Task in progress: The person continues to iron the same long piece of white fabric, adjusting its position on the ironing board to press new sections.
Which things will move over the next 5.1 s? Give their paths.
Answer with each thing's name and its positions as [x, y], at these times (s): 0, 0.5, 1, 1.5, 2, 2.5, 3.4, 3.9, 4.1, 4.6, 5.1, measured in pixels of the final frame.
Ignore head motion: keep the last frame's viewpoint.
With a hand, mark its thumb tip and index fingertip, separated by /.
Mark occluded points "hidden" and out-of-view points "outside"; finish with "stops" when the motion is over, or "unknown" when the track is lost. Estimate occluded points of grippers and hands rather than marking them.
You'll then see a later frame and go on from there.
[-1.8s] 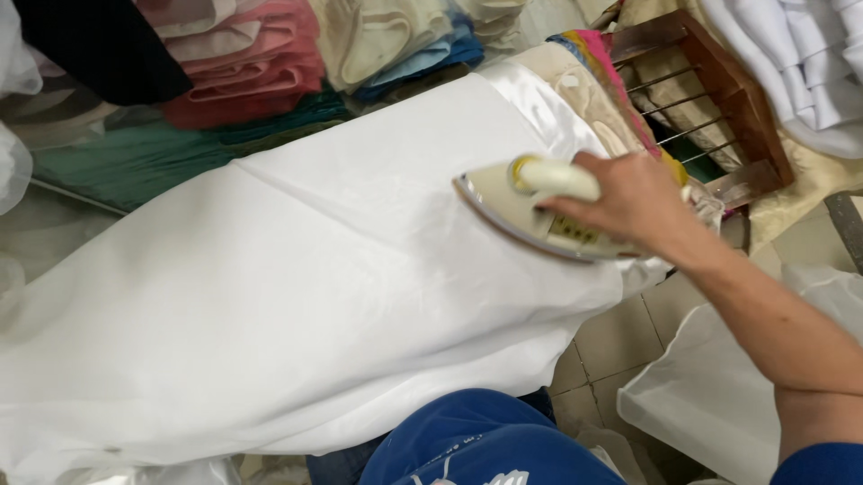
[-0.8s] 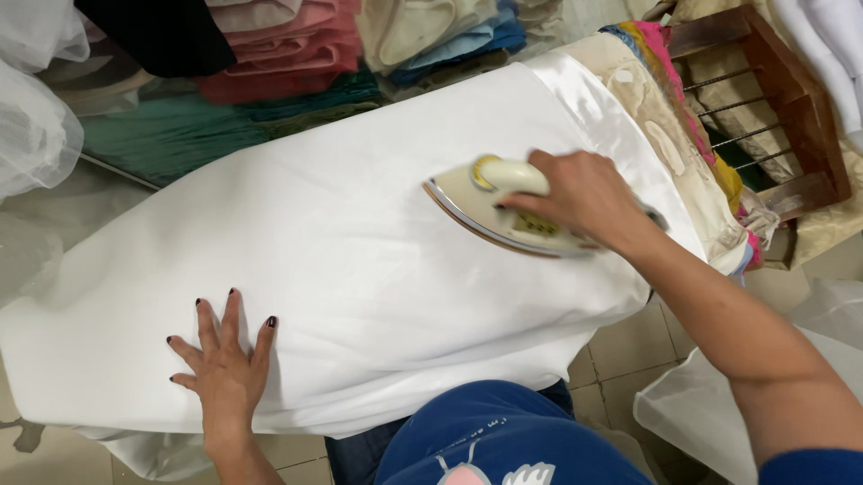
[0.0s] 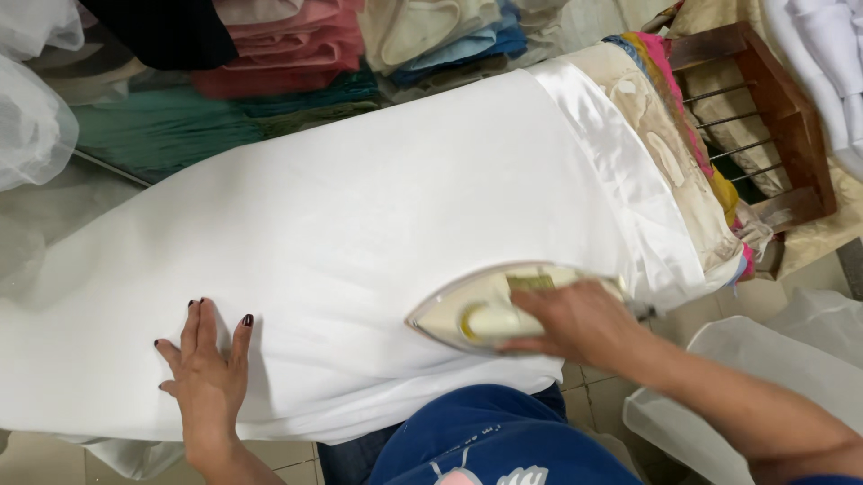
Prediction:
cream electric iron: [506, 307] [436, 178] [376, 251] [488, 133] [677, 226] [613, 107] [593, 105] [689, 245] [707, 286] [571, 239] [537, 149]
right hand: [502, 356]/[516, 312] [417, 185]/[451, 157] [357, 277]/[375, 232] [471, 117]/[503, 101] [672, 208]/[733, 202] [602, 78]/[648, 60] [578, 84]/[629, 80] [679, 236]/[736, 243] [703, 278]/[754, 269] [548, 242]/[593, 232] [516, 153]/[547, 129]

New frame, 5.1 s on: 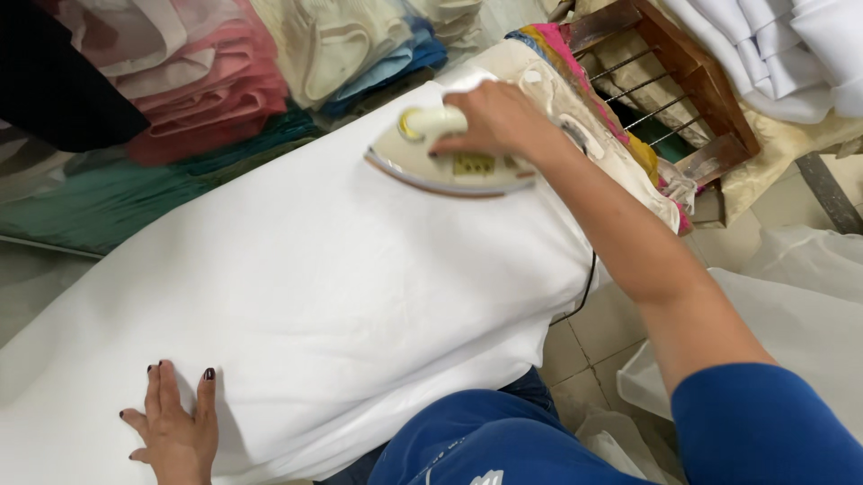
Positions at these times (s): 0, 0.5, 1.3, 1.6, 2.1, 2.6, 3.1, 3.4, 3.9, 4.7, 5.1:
cream electric iron: [452, 152] [482, 271] [361, 145] [354, 171] [352, 211] [351, 256] [345, 237] [288, 247] [228, 301] [392, 161] [487, 180]
left hand: [205, 381]/[164, 372] [212, 379]/[166, 370] [211, 378]/[166, 368] [210, 377]/[164, 369] [210, 379]/[165, 371] [207, 382]/[165, 371] [210, 383]/[166, 371] [213, 382]/[170, 376] [163, 461]/[115, 449] [217, 410]/[177, 400] [222, 405]/[174, 399]
right hand: [432, 160]/[459, 132] [476, 302]/[497, 263] [339, 153]/[358, 120] [332, 186]/[357, 148] [333, 228]/[359, 190] [334, 282]/[353, 235] [318, 248]/[348, 212] [268, 256]/[284, 212] [196, 323]/[220, 276] [368, 150]/[397, 133] [475, 162]/[523, 154]

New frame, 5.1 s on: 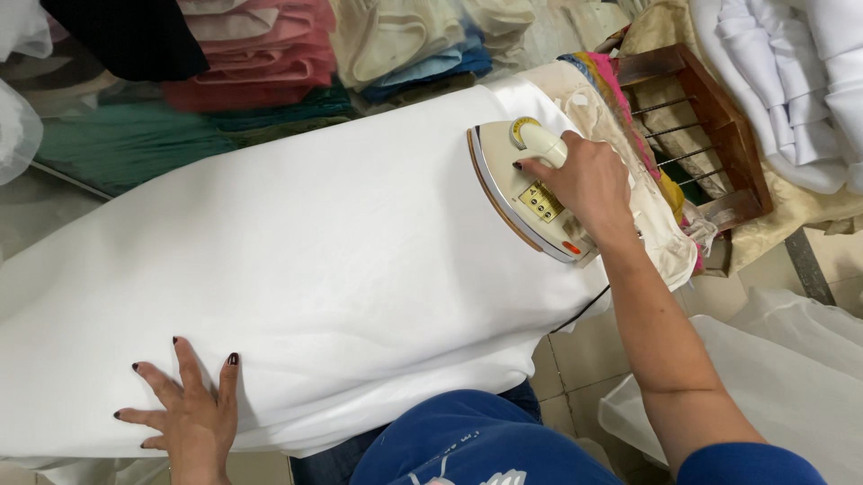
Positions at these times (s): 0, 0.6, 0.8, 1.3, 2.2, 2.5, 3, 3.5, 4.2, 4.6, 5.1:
cream electric iron: [529, 189] [470, 195] [474, 263] [457, 286] [410, 325] [345, 273] [432, 304] [524, 237] [482, 299] [430, 237] [446, 305]
left hand: [229, 364]/[176, 350] [231, 368]/[180, 351] [229, 366]/[179, 352] [232, 368]/[181, 352] [228, 376]/[177, 355] [217, 380]/[165, 358] [258, 368]/[220, 334] [291, 358]/[241, 325] [291, 360]/[241, 326] [277, 368]/[228, 334] [271, 371]/[219, 340]
right hand: [522, 169]/[568, 171] [462, 206]/[487, 179] [477, 297]/[499, 252] [462, 324]/[480, 280] [413, 376]/[424, 324] [331, 298]/[354, 250] [425, 349]/[450, 304] [519, 245]/[556, 219] [485, 348]/[510, 298] [424, 261]/[460, 216] [447, 356]/[464, 307]

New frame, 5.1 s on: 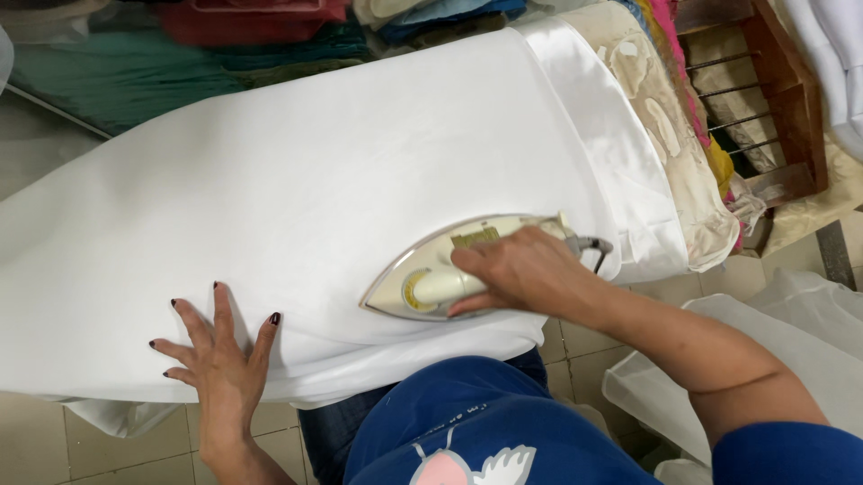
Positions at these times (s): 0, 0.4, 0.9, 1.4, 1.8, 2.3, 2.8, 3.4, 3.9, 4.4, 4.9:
cream electric iron: [456, 272] [469, 200] [493, 201] [570, 259] [573, 146] [553, 233] [514, 127] [381, 112] [340, 151] [340, 151] [328, 224]
right hand: [454, 325]/[475, 276] [461, 222]/[486, 185] [489, 224]/[517, 187] [570, 278]/[610, 261] [564, 128]/[624, 121] [543, 237]/[584, 227] [495, 117]/[545, 112] [352, 113]/[384, 78] [312, 163]/[349, 126] [312, 163]/[351, 124] [302, 254]/[317, 207]

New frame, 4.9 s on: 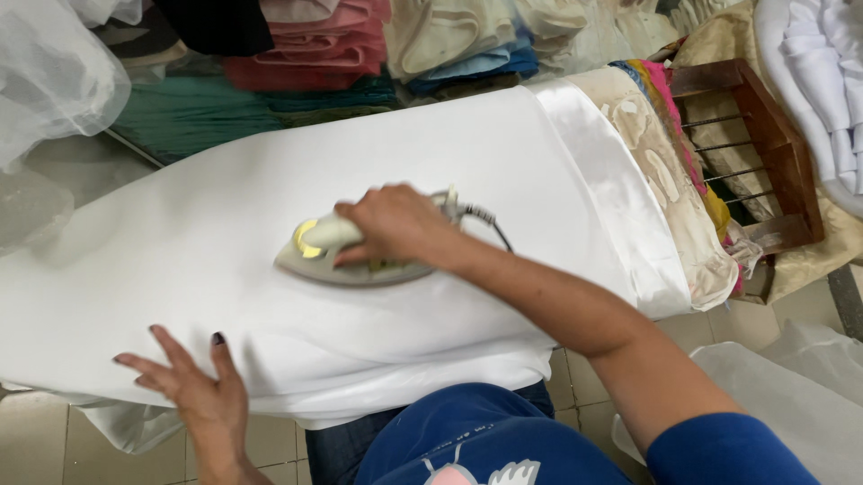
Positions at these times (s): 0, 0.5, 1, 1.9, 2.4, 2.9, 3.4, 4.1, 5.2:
cream electric iron: [361, 249] [402, 196] [673, 220] [621, 171] [601, 147] [667, 269] [643, 216] [563, 306] [506, 302]
left hand: [220, 350]/[154, 337] [268, 345]/[215, 331] [275, 352]/[214, 324] [268, 344]/[211, 325] [259, 339]/[205, 321] unknown
right hand: [337, 274]/[353, 234] [374, 195]/[405, 168] [671, 202]/[729, 220] [608, 151]/[647, 160] [588, 126]/[636, 138] [662, 258]/[715, 267] [638, 192]/[688, 208] [553, 334]/[598, 308] [492, 344]/[516, 310]

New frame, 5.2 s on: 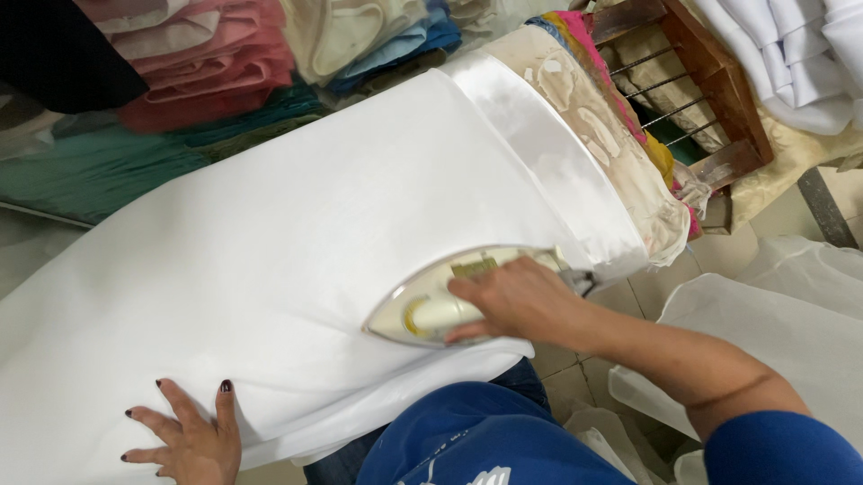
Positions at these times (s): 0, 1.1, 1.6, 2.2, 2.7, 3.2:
cream electric iron: [458, 299] [317, 240] [580, 107] [673, 69] [676, 77] [676, 77]
long white satin fabric: [307, 272] [307, 272] [307, 272] [307, 272] [330, 267] [307, 288]
left hand: [226, 396]/[159, 391] [222, 393]/[163, 390] [228, 398]/[158, 389] [227, 391]/[161, 385] [221, 386]/[160, 387] [202, 414]/[160, 403]
right hand: [448, 350]/[469, 307] [286, 265]/[315, 220] [562, 96]/[595, 63] [657, 40]/[710, 45] [602, 174]/[615, 172] [585, 188]/[591, 183]

